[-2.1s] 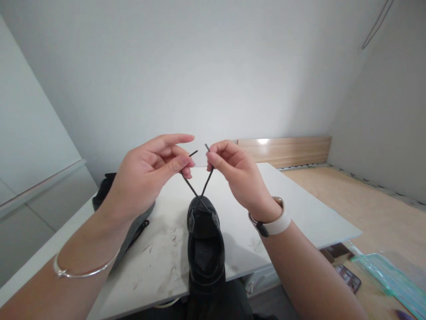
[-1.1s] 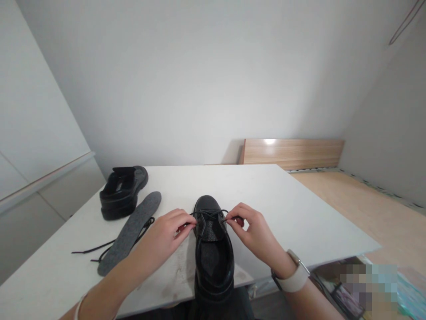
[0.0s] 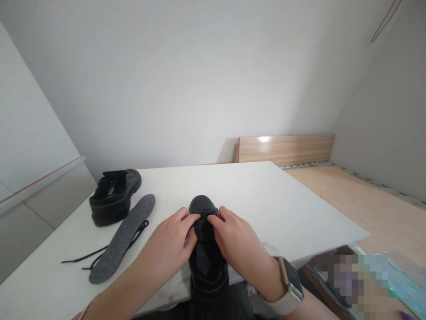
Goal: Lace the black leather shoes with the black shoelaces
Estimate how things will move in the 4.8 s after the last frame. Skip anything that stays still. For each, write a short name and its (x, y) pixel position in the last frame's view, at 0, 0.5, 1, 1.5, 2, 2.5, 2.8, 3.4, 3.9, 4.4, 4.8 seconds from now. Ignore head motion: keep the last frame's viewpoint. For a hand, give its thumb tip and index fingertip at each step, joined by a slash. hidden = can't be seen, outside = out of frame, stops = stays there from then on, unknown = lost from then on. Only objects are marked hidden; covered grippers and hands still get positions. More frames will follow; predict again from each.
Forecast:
black shoelace: (203, 212) (202, 214) (203, 210) (203, 202) (201, 203) (204, 215) (203, 216) (204, 216) (203, 217) (202, 215) (204, 213)
left hand: (193, 226)/(203, 220) (190, 220)/(196, 228) (192, 173)/(192, 177) (200, 181)/(200, 181) (196, 184)/(198, 178) (161, 191)/(164, 195) (172, 212)/(175, 213) (190, 225)/(196, 228) (196, 228)/(199, 226) (190, 228)/(197, 232) (201, 194)/(203, 199)
right hand: (219, 227)/(208, 224) (214, 221)/(208, 226) (209, 176)/(206, 178) (196, 182)/(194, 183) (201, 188)/(203, 189) (232, 185)/(233, 191) (238, 202)/(238, 205) (221, 225)/(217, 229) (213, 227)/(205, 227) (217, 228)/(210, 233) (212, 196)/(209, 202)

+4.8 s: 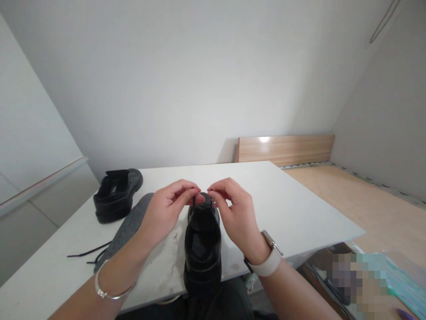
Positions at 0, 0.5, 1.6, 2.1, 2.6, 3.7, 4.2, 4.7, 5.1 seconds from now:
black shoelace: (202, 208) (204, 208) (202, 216) (204, 211) (205, 212) (203, 214) (206, 219) (203, 217) (202, 217)
left hand: (200, 191)/(202, 195) (211, 206)/(212, 212) (179, 224)/(182, 230) (205, 210)/(205, 210) (199, 215)/(201, 219) (204, 216)/(204, 225) (203, 223)/(205, 224) (203, 216)/(206, 215) (199, 223)/(200, 218)
right hand: (211, 193)/(207, 198) (204, 196)/(202, 200) (223, 198)/(221, 203) (202, 214)/(203, 214) (211, 205)/(211, 207) (208, 220)/(206, 225) (212, 226)/(208, 230) (202, 225)/(201, 226) (205, 220)/(202, 219)

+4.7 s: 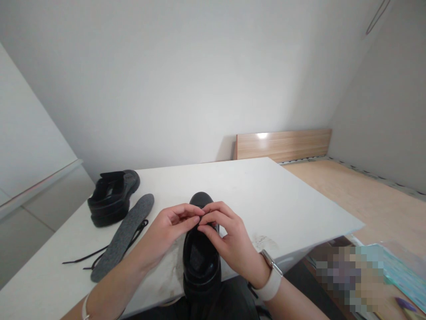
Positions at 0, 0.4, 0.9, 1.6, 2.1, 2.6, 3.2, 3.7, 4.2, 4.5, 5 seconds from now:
black leather shoe: (201, 245) (201, 245) (201, 245) (201, 245) (201, 245) (201, 245) (201, 245) (201, 245) (201, 245) (200, 242) (243, 190)
black shoelace: (201, 218) (200, 217) (205, 216) (200, 216) (206, 220) (205, 217) (200, 213) (200, 218) (200, 218) (200, 218) (239, 176)
left hand: (201, 217)/(204, 215) (197, 224)/(199, 218) (195, 215)/(198, 217) (203, 219)/(206, 220) (203, 223)/(204, 223) (197, 220)/(202, 231) (198, 219)/(205, 221) (189, 222)/(194, 225) (145, 209)/(145, 191) (114, 210)/(117, 201) (108, 203)/(111, 200)
right hand: (201, 226)/(200, 227) (203, 220)/(200, 220) (220, 211)/(214, 212) (207, 220)/(200, 218) (219, 230)/(211, 236) (204, 213)/(195, 214) (202, 213)/(197, 216) (210, 217)/(207, 217) (185, 278)/(192, 258) (191, 293)/(205, 282) (249, 206)/(248, 209)

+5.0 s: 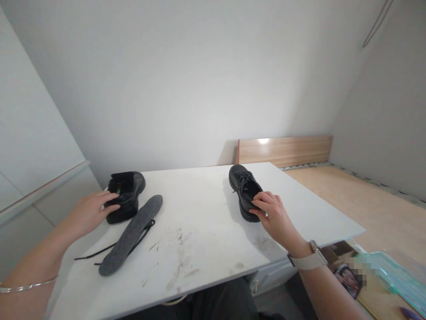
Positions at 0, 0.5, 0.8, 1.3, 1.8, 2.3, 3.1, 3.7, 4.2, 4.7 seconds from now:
black leather shoe: (246, 192) (261, 194) stops
black leather shoe: (124, 196) (134, 194) (182, 231) (200, 233) (200, 233) (200, 233) (201, 234) (212, 232) stops
black shoelace: (242, 179) (256, 182) stops
gray felt insole: (132, 234) (132, 234) (132, 234) (132, 234) (137, 233) (141, 227) (251, 205) (213, 226) hidden hidden
left hand: (117, 203)/(119, 200) (130, 208)/(129, 203) (179, 252)/(188, 252) (174, 226)/(173, 204) (147, 216)/(139, 212) (146, 235)/(147, 221) (200, 212)/(205, 196) (203, 223)/(205, 193) stops
right hand: (251, 208)/(251, 211) (272, 203)/(267, 198) (261, 213)/(264, 196) (250, 224)/(245, 215) (249, 225)/(243, 223) (223, 256)/(223, 230) (251, 217)/(246, 204) (236, 234)/(240, 237) (206, 220)/(207, 222) (205, 220)/(207, 225)

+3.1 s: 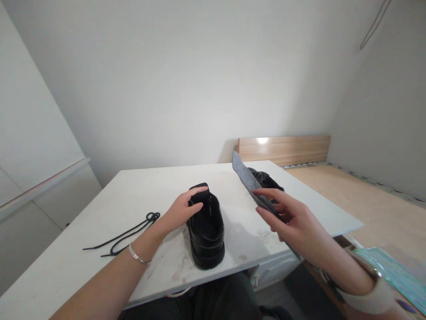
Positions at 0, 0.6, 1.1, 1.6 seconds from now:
black leather shoe: (206, 227) (216, 225) stops
gray felt insole: (258, 194) (220, 216) hidden hidden
left hand: (205, 205)/(209, 190) (208, 215)/(209, 188) stops
right hand: (257, 208)/(251, 196) (242, 224)/(245, 228) (210, 214)/(211, 216) (209, 213)/(211, 219)

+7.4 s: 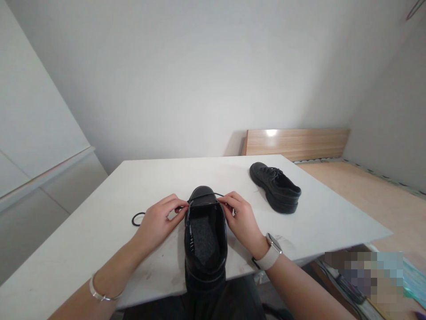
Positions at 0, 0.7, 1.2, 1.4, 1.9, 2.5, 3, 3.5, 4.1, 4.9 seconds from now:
black leather shoe: (206, 239) (206, 239) (206, 239) (206, 239) (206, 239) (206, 239) (206, 239) (206, 239) (206, 239) (208, 250)
black shoelace: (203, 196) (205, 195) (167, 220) (164, 220) (168, 219) (184, 209) (182, 210) (182, 211) (179, 212) (212, 116)
gray felt insole: (204, 239) (204, 239) (204, 239) (204, 239) (204, 239) (204, 239) (204, 239) (204, 239) (204, 239) (208, 251)
left hand: (190, 209)/(192, 210) (194, 202)/(198, 201) (197, 204)/(197, 209) (186, 207)/(193, 211) (196, 200)/(194, 205) (205, 184)/(193, 174) (203, 188)/(191, 180) (197, 190)/(190, 192) (192, 199)/(182, 204) (195, 175)/(213, 197)
right hand: (222, 203)/(214, 203) (217, 198)/(211, 200) (214, 199)/(214, 205) (222, 202)/(216, 208) (219, 198)/(216, 202) (201, 186)/(199, 178) (199, 190)/(196, 185) (202, 188)/(204, 188) (202, 189)/(203, 187) outside

